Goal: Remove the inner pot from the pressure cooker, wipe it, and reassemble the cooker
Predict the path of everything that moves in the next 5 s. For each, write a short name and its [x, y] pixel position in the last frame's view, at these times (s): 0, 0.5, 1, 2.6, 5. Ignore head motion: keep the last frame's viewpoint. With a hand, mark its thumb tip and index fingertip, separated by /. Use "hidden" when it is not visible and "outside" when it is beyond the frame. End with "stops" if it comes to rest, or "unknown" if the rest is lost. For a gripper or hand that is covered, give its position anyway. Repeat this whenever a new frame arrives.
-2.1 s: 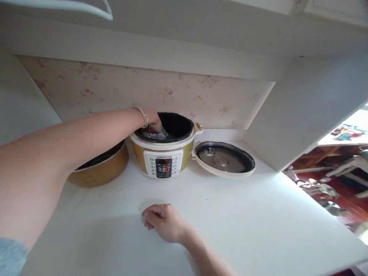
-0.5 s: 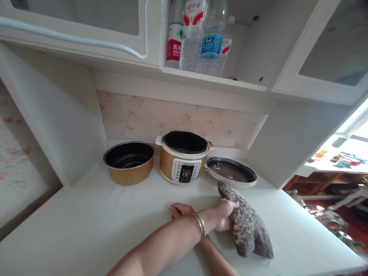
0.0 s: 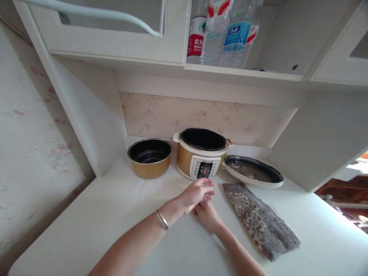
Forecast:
gold inner pot with black interior: [149, 158] [149, 158] [149, 157] [208, 128] [204, 139]
left hand: [214, 188]/[213, 183] [126, 158]/[124, 154] [133, 157]/[133, 153] [195, 123]/[194, 128] [179, 184]/[181, 185]
right hand: [193, 197]/[190, 198] [168, 168]/[170, 161] [161, 158]/[168, 152] [229, 127]/[232, 122] unknown

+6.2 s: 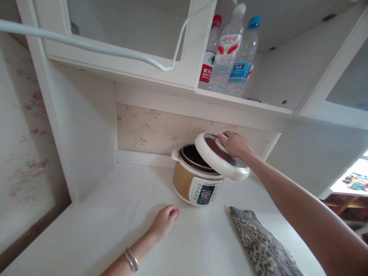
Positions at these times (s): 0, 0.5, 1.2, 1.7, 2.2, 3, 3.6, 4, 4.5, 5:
white and brown pressure cooker lid: [222, 156] [201, 157] [202, 158] [201, 158] [202, 159] [200, 157] [201, 158] stops
left hand: [177, 210]/[179, 216] [176, 210]/[178, 216] [176, 211]/[180, 216] [174, 201]/[178, 200] [171, 165]/[177, 154] stops
right hand: [219, 135]/[222, 135] [195, 139]/[200, 139] [198, 140]/[203, 139] [202, 141]/[203, 141] [200, 141]/[203, 141] [196, 139]/[199, 138] [199, 141]/[202, 139] stops

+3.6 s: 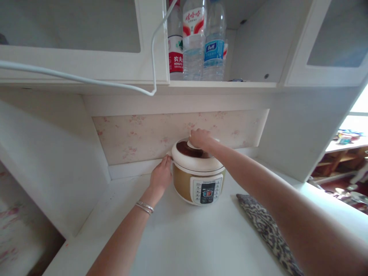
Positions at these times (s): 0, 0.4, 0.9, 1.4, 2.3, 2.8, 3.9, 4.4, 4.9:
gray patterned cloth: [266, 232] [266, 232] [266, 232] [266, 232] [266, 232] [266, 232] [266, 232] [281, 231] [270, 188]
right hand: [191, 138]/[194, 135] [193, 139]/[195, 136] [193, 137]/[194, 135] [192, 140]/[195, 137] [190, 140]/[193, 138] [191, 145]/[191, 141] [245, 175]/[228, 172] [284, 252]/[268, 223] [281, 171]/[277, 171]

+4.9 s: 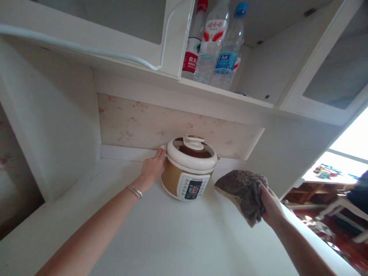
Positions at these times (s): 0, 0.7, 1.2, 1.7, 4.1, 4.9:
gray patterned cloth: [244, 193] [201, 153] [204, 155] [207, 157] hidden [201, 149]
right hand: [257, 182]/[254, 182] [196, 141]/[201, 132] unknown

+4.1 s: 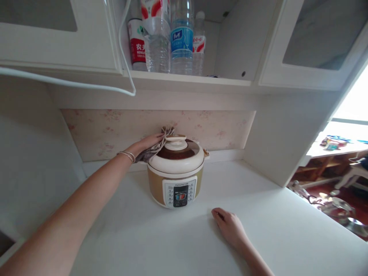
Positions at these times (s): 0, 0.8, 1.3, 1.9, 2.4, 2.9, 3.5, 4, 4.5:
gray patterned cloth: hidden [178, 150] [189, 150] [148, 153] [177, 143] [197, 152] [169, 196] [197, 164] [201, 199]

